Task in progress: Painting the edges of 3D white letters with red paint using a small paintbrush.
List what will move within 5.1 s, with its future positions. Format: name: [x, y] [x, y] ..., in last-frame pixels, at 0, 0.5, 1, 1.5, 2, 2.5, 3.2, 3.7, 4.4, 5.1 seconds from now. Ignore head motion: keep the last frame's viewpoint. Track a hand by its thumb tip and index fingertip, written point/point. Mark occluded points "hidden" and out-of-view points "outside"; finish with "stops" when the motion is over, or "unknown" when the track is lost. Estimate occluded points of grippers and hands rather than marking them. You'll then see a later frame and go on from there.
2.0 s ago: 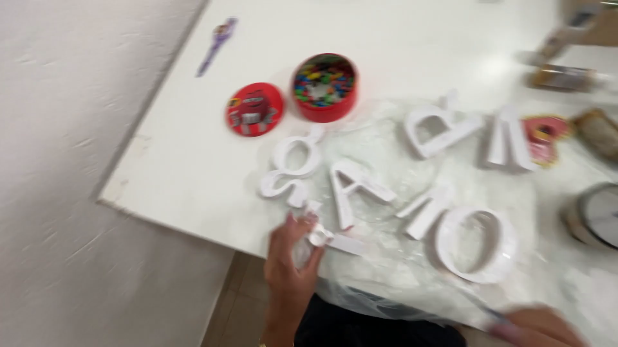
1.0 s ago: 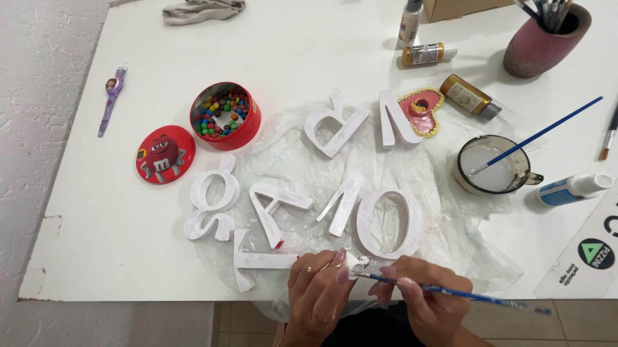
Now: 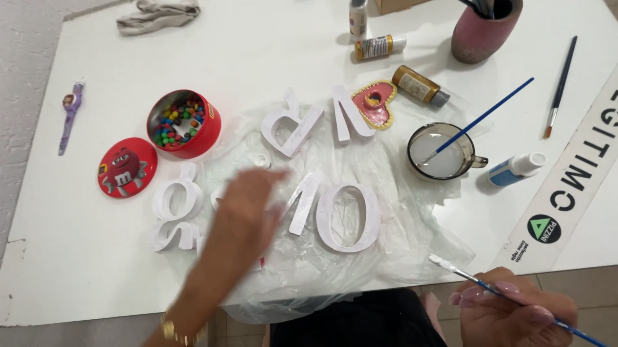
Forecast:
paint-stained blue paintbrush: [521, 305] [527, 319] [471, 304] [444, 298] [426, 287] [443, 294] [443, 237] [466, 235] [366, 303] [398, 299]
white 3D letter O: [348, 218] [354, 216] [355, 207] [351, 207] [347, 207] [346, 207] [338, 211] stops
left hand: [277, 209]/[289, 169] [330, 249]/[364, 227] [356, 239]/[355, 222] [349, 231]/[341, 219] [348, 235]/[331, 225] [343, 233]/[325, 224] [333, 242]/[304, 234] [331, 242]/[310, 241] [336, 248]/[325, 236] [337, 244]/[322, 239]
right hand: [542, 314]/[510, 290] [532, 320]/[500, 299] [446, 285]/[432, 273] [428, 282]/[416, 271] [418, 278]/[410, 272] [424, 274]/[410, 268] [427, 232]/[412, 234] [437, 231]/[424, 234] [363, 302]/[359, 292] [387, 281]/[385, 282]

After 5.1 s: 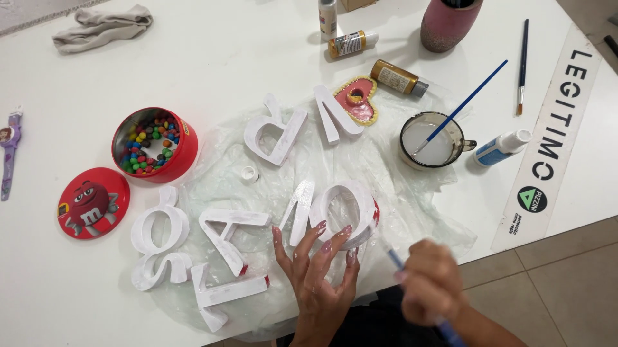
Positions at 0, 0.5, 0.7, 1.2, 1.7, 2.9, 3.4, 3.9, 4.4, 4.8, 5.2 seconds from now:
paint-stained blue paintbrush: [422, 294] [407, 299] [413, 307] [468, 281] [490, 234] [497, 208] [467, 203] [484, 184] [479, 175] [519, 240] [525, 224]
white 3D letter O: [344, 214] [346, 214] [346, 213] [347, 217] [367, 234] [370, 235] [370, 234] [367, 236] [365, 237] [368, 236] [384, 244]
left hand: [347, 248]/[335, 247] [349, 247]/[341, 246] [351, 249]/[337, 249] [348, 249]/[334, 243] [351, 265]/[315, 254] [345, 266]/[314, 256] [347, 266]/[317, 256] [345, 267]/[316, 256] [344, 269]/[315, 259] [346, 270]/[318, 262] [369, 281]/[358, 277]
right hand: [408, 278]/[406, 279] [402, 290]/[399, 286] [393, 297]/[385, 288] [437, 275]/[422, 276] [475, 231]/[456, 239] [470, 208]/[453, 215] [445, 203]/[433, 214] [457, 184]/[448, 195] [454, 179]/[445, 193] [471, 237]/[455, 240] [475, 223]/[467, 233]

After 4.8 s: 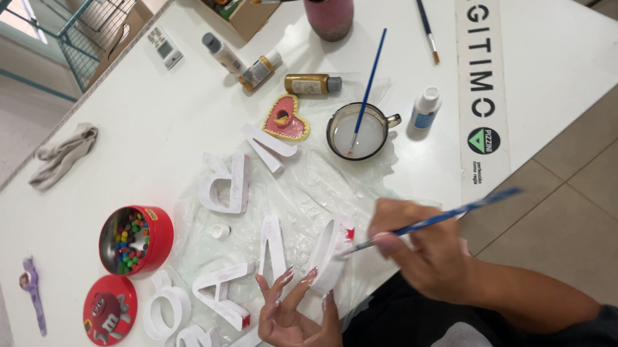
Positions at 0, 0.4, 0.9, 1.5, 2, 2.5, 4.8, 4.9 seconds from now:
paint-stained blue paintbrush: [426, 224] [439, 198] [403, 169] [419, 221] [426, 239] [409, 240] [208, 205] [223, 219]
white 3D letter O: [328, 254] [338, 259] [336, 258] [324, 257] [321, 257] [319, 258] hidden outside
left hand: [323, 292]/[280, 304] [343, 297]/[315, 307] [342, 295]/[315, 304] [326, 297]/[282, 308] [320, 298]/[277, 313] [317, 297]/[275, 311] unknown
right hand: [377, 241]/[373, 244] [396, 215]/[397, 225] [375, 194]/[378, 208] [392, 234]/[384, 243] [386, 243]/[379, 249] [370, 243]/[368, 249] [200, 212]/[208, 224] [219, 225]/[215, 233]

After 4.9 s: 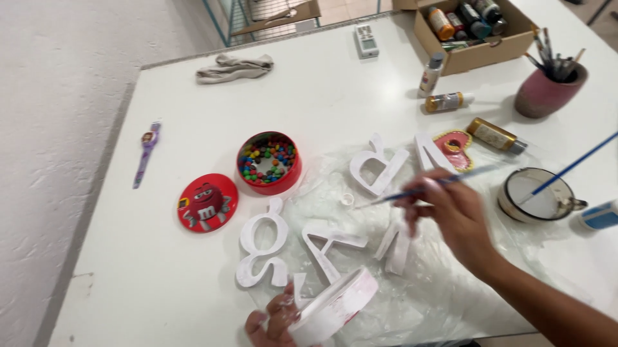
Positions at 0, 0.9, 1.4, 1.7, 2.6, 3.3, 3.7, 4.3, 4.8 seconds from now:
paint-stained blue paintbrush: [433, 184] [579, 271] [599, 277] outside [570, 244] [557, 229] [555, 241] [595, 253] [614, 300]
white 3D letter O: [333, 307] [399, 296] [398, 294] [438, 298] [450, 297] [443, 299] stops
left hand: outside/[266, 339] [370, 325]/[331, 309] [369, 327]/[335, 316] [409, 324]/[378, 313] [415, 328]/[397, 324] [413, 328]/[390, 323] [409, 326]/[388, 323] [412, 325]/[393, 323] [415, 326]/[392, 323]
right hand: [428, 187]/[408, 192] [570, 274]/[541, 279] [581, 281]/[554, 285] outside/[604, 291] [557, 250]/[526, 265] [545, 231]/[520, 252] [550, 240]/[520, 258] [573, 257]/[534, 269] [581, 288]/[536, 292]

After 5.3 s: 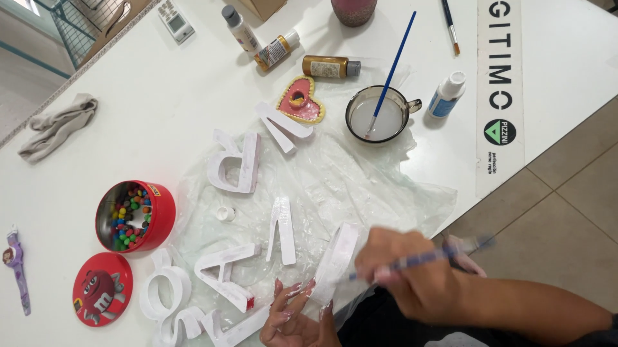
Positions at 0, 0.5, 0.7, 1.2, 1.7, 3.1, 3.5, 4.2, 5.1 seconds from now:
paint-stained blue paintbrush: [415, 261] [401, 180] [415, 169] [463, 156] [512, 177] [425, 276] [403, 286] [405, 88] [390, 285]
white 3D letter O: [334, 262] [327, 268] [325, 268] [292, 286] [342, 219] [336, 229] stops
left hand: [323, 299]/[289, 318] [319, 298]/[294, 305] [318, 297]/[285, 313] [285, 317]/[255, 320] [346, 262]/[341, 257] [328, 292]/[305, 296] [326, 294]/[304, 296] [326, 311]/[330, 318] [314, 306]/[308, 320]
right hand: [387, 260]/[364, 269] [390, 187]/[371, 209] [403, 171]/[387, 192] [440, 162]/[418, 172] [489, 171]/[474, 170] [377, 269]/[375, 273] [371, 277]/[368, 278] [366, 98]/[372, 112] [363, 278]/[352, 277]

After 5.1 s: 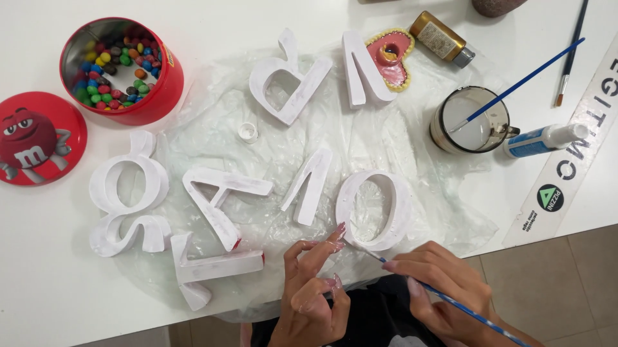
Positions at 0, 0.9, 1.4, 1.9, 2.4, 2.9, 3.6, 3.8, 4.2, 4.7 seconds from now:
paint-stained blue paintbrush: [439, 295] [463, 282] [527, 269] [583, 192] [546, 114] [518, 230] [479, 246] [519, 232] [507, 224] [496, 200]
right hand: [408, 275]/[391, 267] [429, 263]/[412, 261] [461, 246]/[443, 245] [534, 176]/[537, 169] [524, 105]/[508, 106] [466, 226]/[460, 217] [443, 244]/[433, 237] [463, 229]/[454, 226] [459, 223]/[447, 220] [453, 208]/[438, 210]

